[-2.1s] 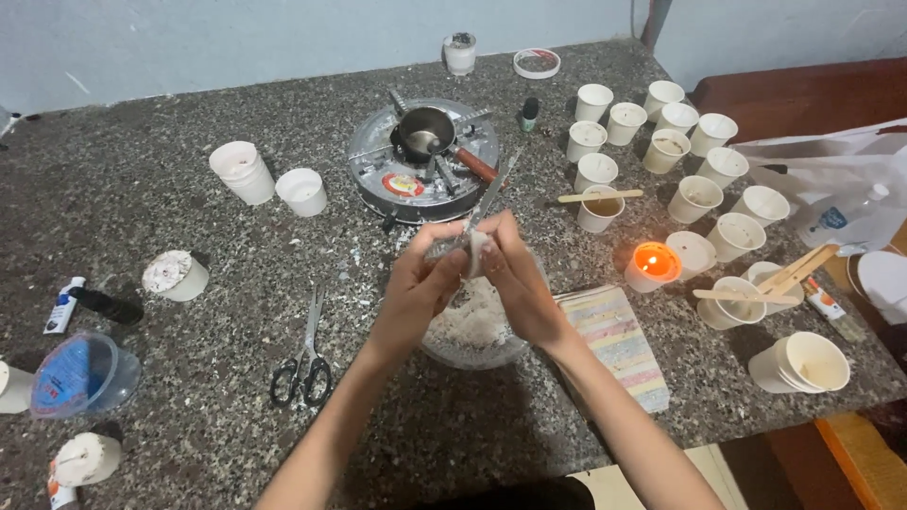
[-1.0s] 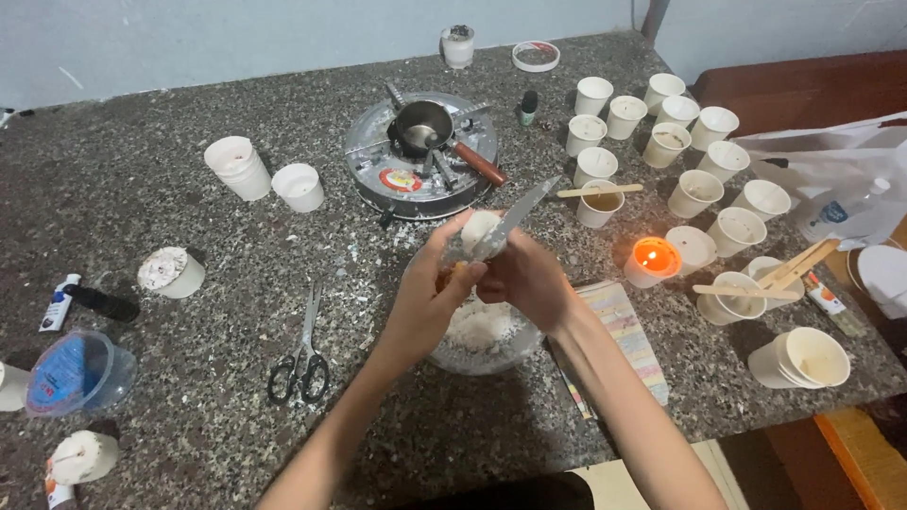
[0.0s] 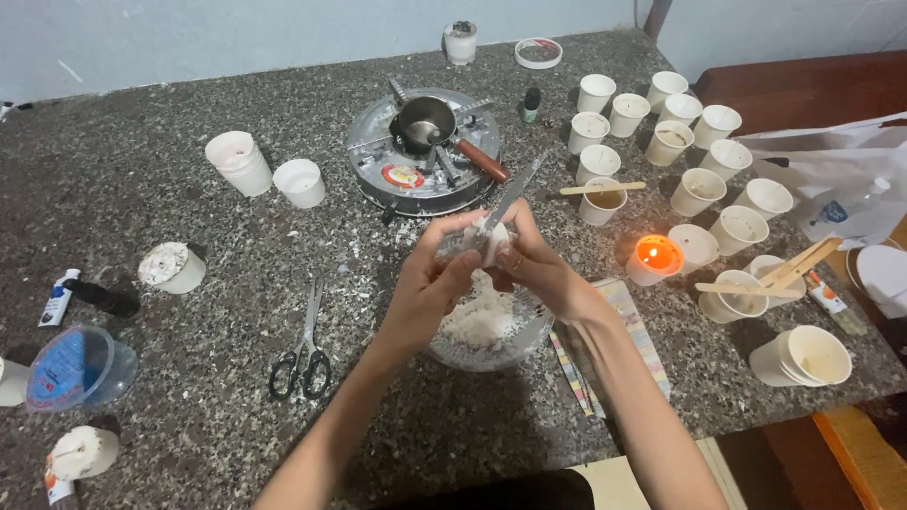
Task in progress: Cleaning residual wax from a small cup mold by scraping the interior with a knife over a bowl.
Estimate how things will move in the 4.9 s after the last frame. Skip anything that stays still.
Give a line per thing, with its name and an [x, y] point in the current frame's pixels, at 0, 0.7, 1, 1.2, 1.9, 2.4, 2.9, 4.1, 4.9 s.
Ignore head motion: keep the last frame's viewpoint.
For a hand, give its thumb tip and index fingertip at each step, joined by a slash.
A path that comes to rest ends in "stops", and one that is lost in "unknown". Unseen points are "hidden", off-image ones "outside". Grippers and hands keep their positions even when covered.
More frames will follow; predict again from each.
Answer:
knife with yellow handle: [486, 228] [492, 237] [492, 237] [492, 239] [485, 236] [482, 235] [471, 219] [479, 234] [499, 243]
small white cup-shaped wax piece: [492, 239] [495, 221] [498, 217] [492, 216] [487, 224] [481, 228] [476, 230] [490, 232] [493, 231]
left hand: [471, 250]/[482, 221] [476, 254]/[474, 208] [480, 255]/[471, 204] [486, 259]/[472, 204] [479, 255]/[474, 211] [472, 252]/[475, 213] [458, 241]/[470, 202] [476, 248]/[482, 209] [487, 260]/[484, 210]
right hand: [494, 242]/[487, 228] [506, 242]/[489, 216] [520, 189]/[466, 203] [518, 203]/[486, 242] [518, 206]/[474, 216] [493, 233]/[479, 222] [478, 243]/[479, 212] [515, 216]/[486, 221] [518, 213]/[493, 204]

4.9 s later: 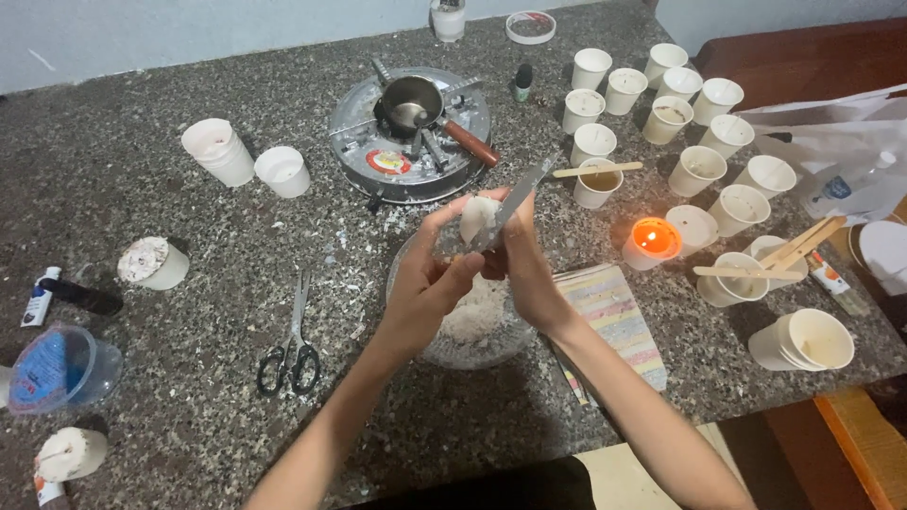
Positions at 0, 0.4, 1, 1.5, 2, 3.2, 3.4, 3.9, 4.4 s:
knife with yellow handle: [486, 234] [483, 232] [481, 225] [489, 235] [487, 232] [488, 235] [485, 234] [473, 223] [457, 226]
small white cup-shaped wax piece: [479, 221] [478, 223] [477, 219] [492, 208] [486, 215] [488, 215] [482, 217] [479, 222] [470, 229]
left hand: [473, 252]/[471, 199] [471, 253]/[473, 202] [466, 248]/[470, 196] [479, 257]/[463, 194] [474, 253]/[469, 195] [473, 255]/[470, 197] [471, 253]/[470, 199] [458, 244]/[470, 204] [439, 233]/[466, 209]
right hand: [504, 202]/[480, 192] [507, 215]/[477, 212] [498, 220]/[481, 211] [511, 188]/[465, 212] [513, 202]/[473, 204] [496, 210]/[482, 202] [502, 212]/[476, 203] [483, 232]/[476, 218] [467, 239]/[468, 228]

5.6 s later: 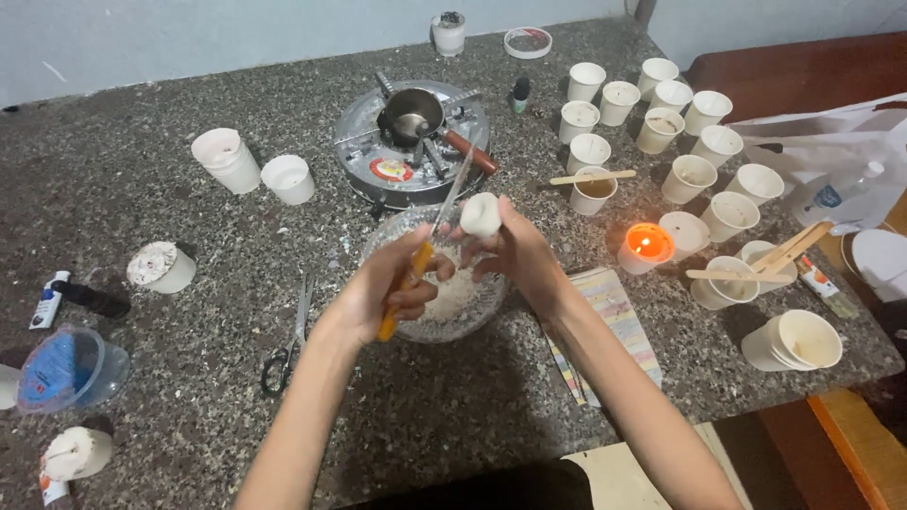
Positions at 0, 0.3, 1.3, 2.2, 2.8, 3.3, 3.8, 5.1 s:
knife with yellow handle: [432, 234] [468, 230] [467, 230] [458, 217] [455, 214] [471, 224] [462, 217] [437, 211]
small white cup-shaped wax piece: [480, 215] [478, 220] [465, 209] [448, 219] [451, 218] [464, 209] [460, 212] [442, 213]
left hand: [427, 226]/[455, 233] [459, 245]/[465, 210] [461, 245]/[449, 187] [445, 239]/[441, 206] [443, 237]/[447, 208] [456, 246]/[452, 194] [450, 239]/[453, 206] [428, 228]/[430, 188]
right hand: [498, 197]/[461, 207] [499, 183]/[450, 211] [476, 176]/[458, 223] [471, 212]/[444, 204] [458, 211]/[439, 217] [475, 189]/[457, 192] [483, 193]/[451, 200] [467, 217]/[438, 224]

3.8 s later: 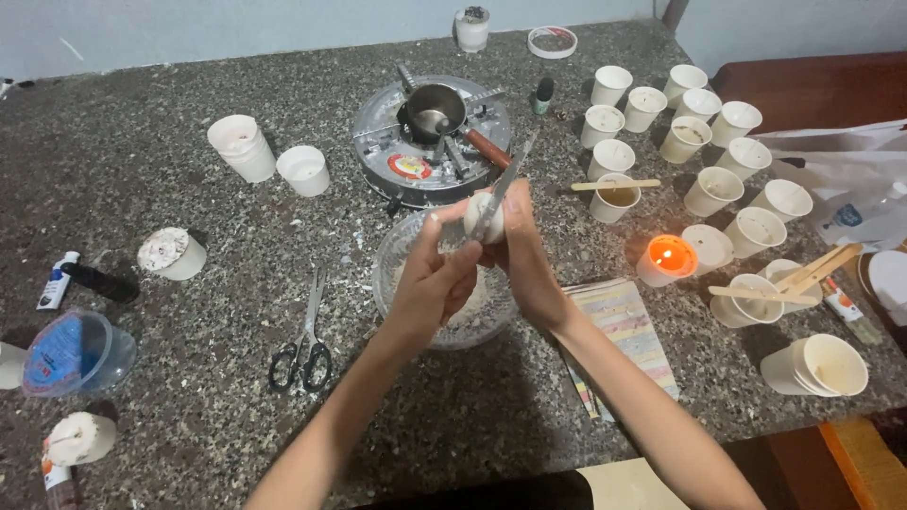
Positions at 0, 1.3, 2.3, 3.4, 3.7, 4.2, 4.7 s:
knife with yellow handle: [485, 221] [459, 213] [483, 221] [473, 222] [457, 223] [473, 224] [492, 236]
small white cup-shaped wax piece: [483, 215] [463, 215] [477, 218] [480, 220] [473, 224] [480, 217] [490, 211]
left hand: [471, 243]/[475, 208] [449, 230]/[453, 189] [471, 241]/[475, 210] [463, 237]/[473, 206] [448, 231]/[468, 212] [465, 240]/[475, 203] [485, 252]/[480, 193]
right hand: [510, 198]/[473, 202] [489, 221]/[458, 225] [505, 199]/[474, 200] [511, 201]/[476, 204] [488, 215]/[469, 208] [494, 203]/[476, 199] [515, 186]/[484, 187]

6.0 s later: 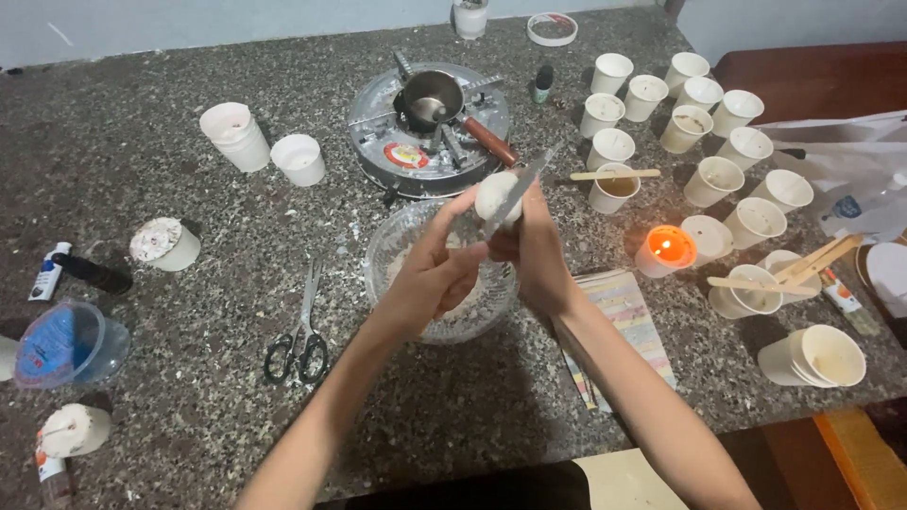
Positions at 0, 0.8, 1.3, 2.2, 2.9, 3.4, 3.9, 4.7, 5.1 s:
knife with yellow handle: [492, 227] [441, 217] [434, 222] [442, 205] [494, 232] [499, 242] [509, 254] [509, 251] [502, 237]
small white cup-shaped wax piece: [499, 198] [501, 191] [495, 211] [491, 207] [498, 201] [508, 201] [517, 201] [520, 196] [502, 205]
left hand: [478, 242]/[484, 191] [453, 226]/[469, 221] [441, 235]/[465, 212] [429, 220]/[465, 198] [496, 254]/[475, 195] [499, 261]/[482, 185] [509, 275]/[502, 200] [506, 271]/[488, 190] [502, 268]/[480, 189]
right hand: [532, 173]/[476, 195] [519, 165]/[477, 174] [503, 174]/[477, 212] [503, 178]/[464, 188] [534, 171]/[468, 195] [540, 167]/[476, 204] [559, 160]/[484, 195] [553, 160]/[499, 180] [516, 174]/[482, 220]

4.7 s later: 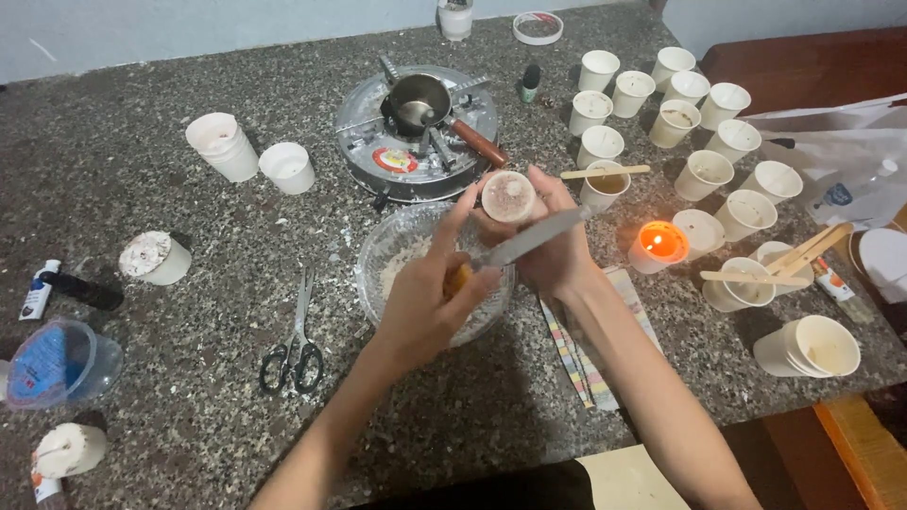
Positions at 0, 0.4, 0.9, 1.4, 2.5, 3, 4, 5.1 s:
knife with yellow handle: [497, 255] [490, 241] [244, 209] [147, 214] [160, 123] [177, 102] [371, 315] [397, 405]
small white cup-shaped wax piece: [507, 198] [489, 208] [456, 239] [457, 238] [460, 228] [460, 224] [465, 276] [400, 347]
left hand: [495, 275]/[473, 194] [491, 272]/[466, 193] [282, 204]/[226, 177] [198, 241]/[111, 239] [176, 137]/[174, 155] [181, 146]/[169, 138] [362, 364]/[366, 353] [401, 440]/[372, 342]
right hand: [538, 162]/[485, 184] [503, 176]/[471, 223] [442, 264]/[459, 223] [437, 254]/[456, 223] [449, 245]/[464, 212] [451, 236]/[467, 209] [470, 226]/[431, 282] [414, 297]/[377, 365]

